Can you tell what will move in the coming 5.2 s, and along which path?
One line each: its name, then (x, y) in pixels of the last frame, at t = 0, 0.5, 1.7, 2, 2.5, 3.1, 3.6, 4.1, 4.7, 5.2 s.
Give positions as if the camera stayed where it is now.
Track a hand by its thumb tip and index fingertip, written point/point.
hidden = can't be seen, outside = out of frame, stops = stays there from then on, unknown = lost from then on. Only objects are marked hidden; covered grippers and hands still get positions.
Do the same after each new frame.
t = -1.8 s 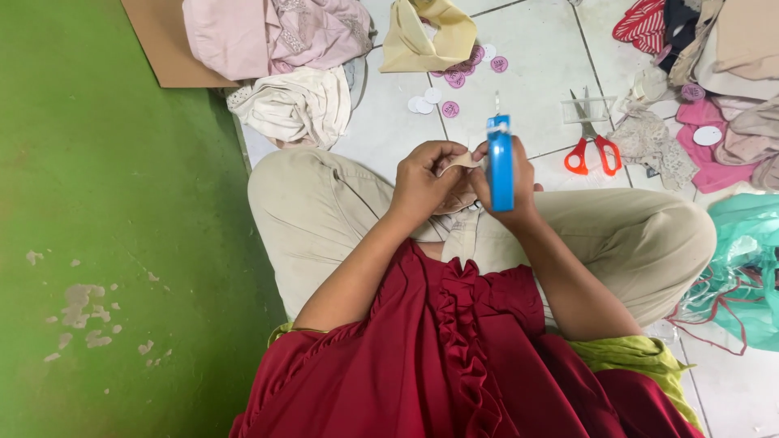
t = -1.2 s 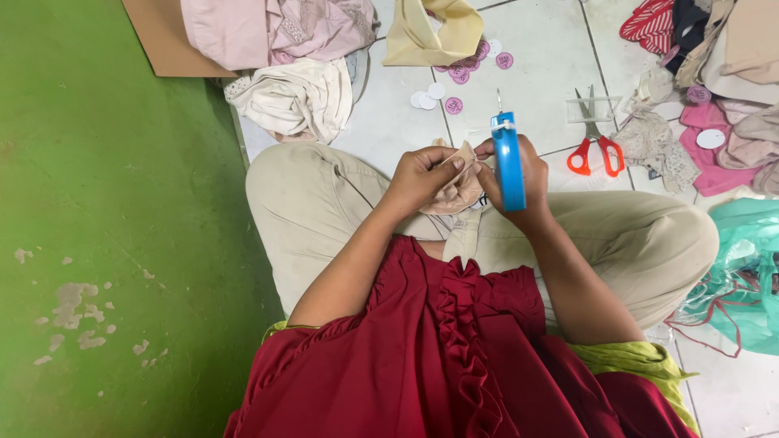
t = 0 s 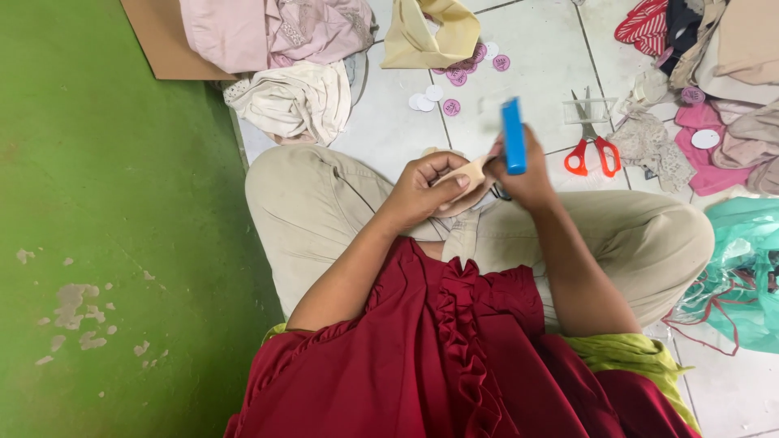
blue tagging gun: (514, 136) (563, 127) (467, 184) (463, 179) (462, 179) (470, 186) (500, 189) (475, 210) (456, 188) (456, 188)
beige underwear: (463, 183) (490, 173) (465, 150) (466, 146) (454, 135) (451, 145) (474, 142) (453, 154) (449, 135) (448, 142)
left hand: (466, 179)/(470, 170) (437, 156)/(436, 158) (425, 151)/(432, 140) (430, 148)/(434, 135) (433, 154)/(439, 134) (429, 165)/(445, 158) (442, 168)/(459, 129) (421, 103)/(427, 94) (433, 101)/(424, 77) (429, 92)/(425, 92)
right hand: (497, 159)/(502, 141) (545, 163)/(579, 137) (463, 213)/(462, 177) (455, 201)/(459, 164) (451, 172)/(456, 156) (454, 187)/(459, 163) (468, 158)/(486, 155) (475, 150)/(485, 134) (453, 155)/(447, 136) (436, 194)/(450, 153)

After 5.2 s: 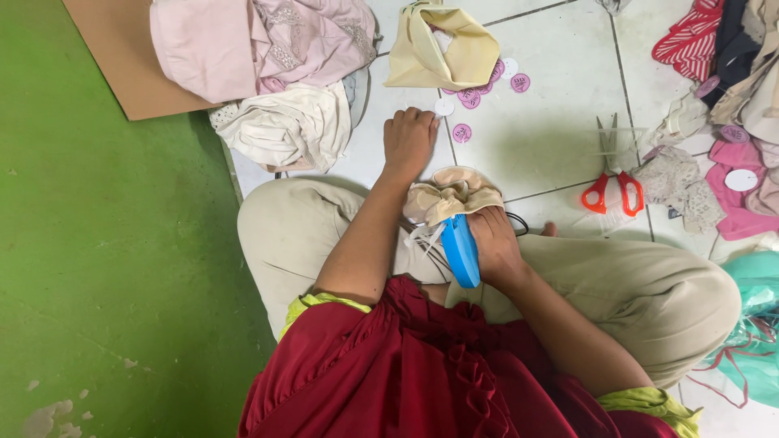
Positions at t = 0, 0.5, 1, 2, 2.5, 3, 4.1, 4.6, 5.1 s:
blue tagging gun: (460, 251) (468, 246) (478, 269) (491, 246) (491, 244) (493, 240) (501, 221) outside (676, 132)
beige underwear: (454, 197) (437, 214) (456, 233) (459, 213) (459, 216) (460, 213) (459, 225) (633, 87) hidden
left hand: (434, 124)/(430, 121) (434, 127)/(443, 111) (437, 193)/(435, 177) (460, 234)/(458, 201) (452, 221)/(459, 207) (453, 220)/(460, 207) (450, 208)/(456, 188) (435, 197)/(442, 178) (432, 198)/(441, 182)
right hand: (438, 255)/(456, 210) (453, 237)/(468, 216) (460, 254)/(467, 245) (459, 254)/(468, 240) (460, 255)/(463, 236) (464, 249)/(470, 238) (457, 245)/(475, 221) outside unknown

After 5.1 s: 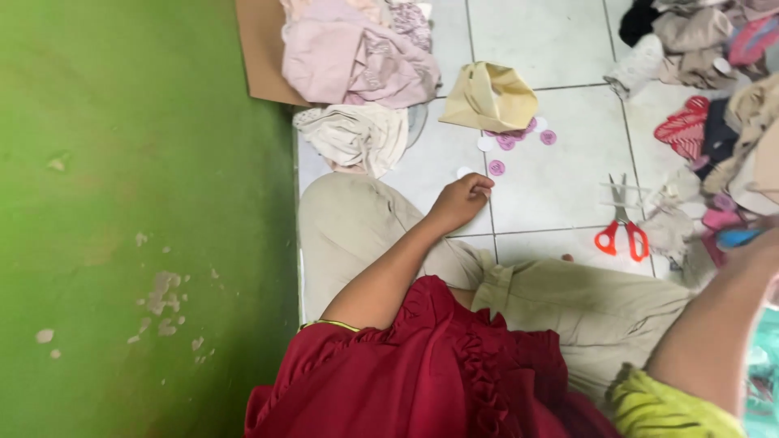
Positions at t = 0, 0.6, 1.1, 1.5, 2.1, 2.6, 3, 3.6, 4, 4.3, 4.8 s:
blue tagging gun: (684, 165) (559, 189) (549, 188) (558, 194) (585, 224) (616, 210) (591, 217) (610, 200) (594, 209) (544, 216) (552, 223)
pale pink underwear with a bow: (319, 58) (319, 58) (322, 67) (361, 69) (526, 239) (524, 210) (521, 207) (520, 209) (523, 205) (537, 213) (533, 213)
left hand: (482, 196)/(490, 186) (308, 91)/(275, 68) (309, 85)/(295, 81) (351, 43)/(345, 23) (527, 200)/(544, 198) (489, 189)/(492, 173) (477, 248)/(479, 242) (462, 243)/(460, 242) (486, 223)/(486, 218) (511, 241)/(511, 214) (502, 234)/(505, 222)

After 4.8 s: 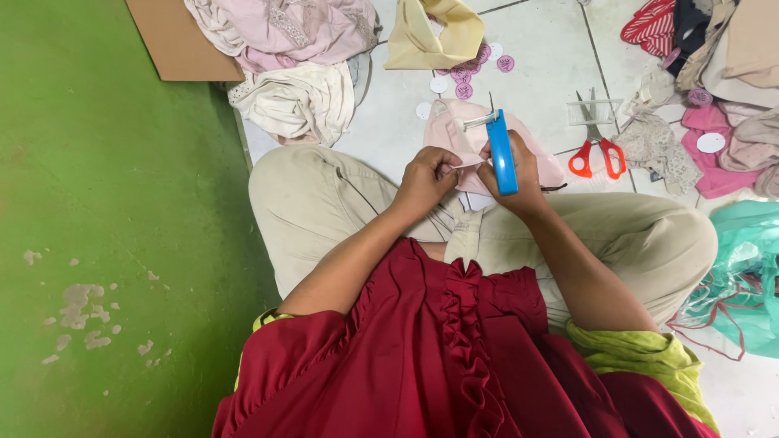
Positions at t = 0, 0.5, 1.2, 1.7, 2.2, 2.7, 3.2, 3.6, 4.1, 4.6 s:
blue tagging gun: (502, 152) (505, 141) (484, 156) (466, 183) (460, 187) (461, 188) (459, 188) (462, 192) (499, 183) (479, 188)
pale pink underwear with a bow: (482, 146) (479, 146) (476, 147) (477, 142) (469, 138) (464, 137) (460, 139) (448, 144) (451, 152) (456, 149)
left hand: (454, 174)/(455, 161) (456, 173)/(457, 154) (449, 169)/(451, 153) (431, 152)/(432, 133) (422, 149)/(422, 128) (436, 150)/(428, 133) (424, 152)/(435, 143) (435, 159)/(440, 149) (412, 131)/(427, 123) (426, 104)/(425, 94)
right hand: (483, 163)/(486, 153) (487, 155)/(497, 140) (470, 168)/(470, 156) (453, 210)/(457, 179) (448, 215)/(451, 176) (441, 197)/(448, 164) (449, 194)/(451, 164) (450, 185)/(456, 159) (478, 147)/(489, 143) (472, 172)/(477, 159)

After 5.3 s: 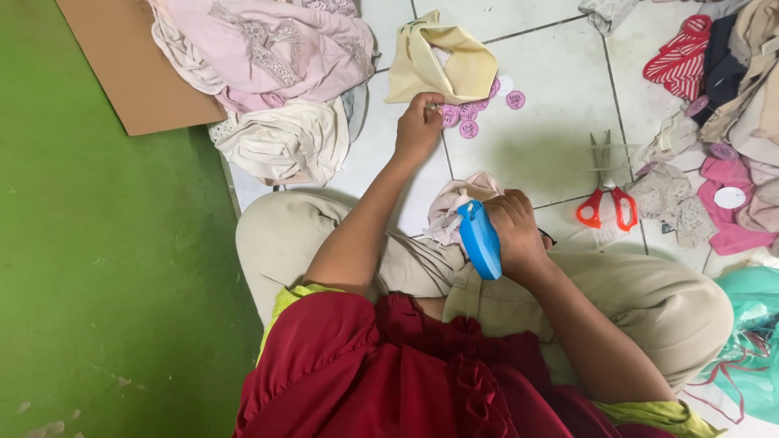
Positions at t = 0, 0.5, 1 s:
pale pink underwear with a bow: (460, 204) (453, 220) (452, 233)
round white tag: (432, 109) (442, 132) (454, 180)
left hand: (436, 116)/(442, 104) (431, 130)/(437, 120) (448, 176)/(452, 161)

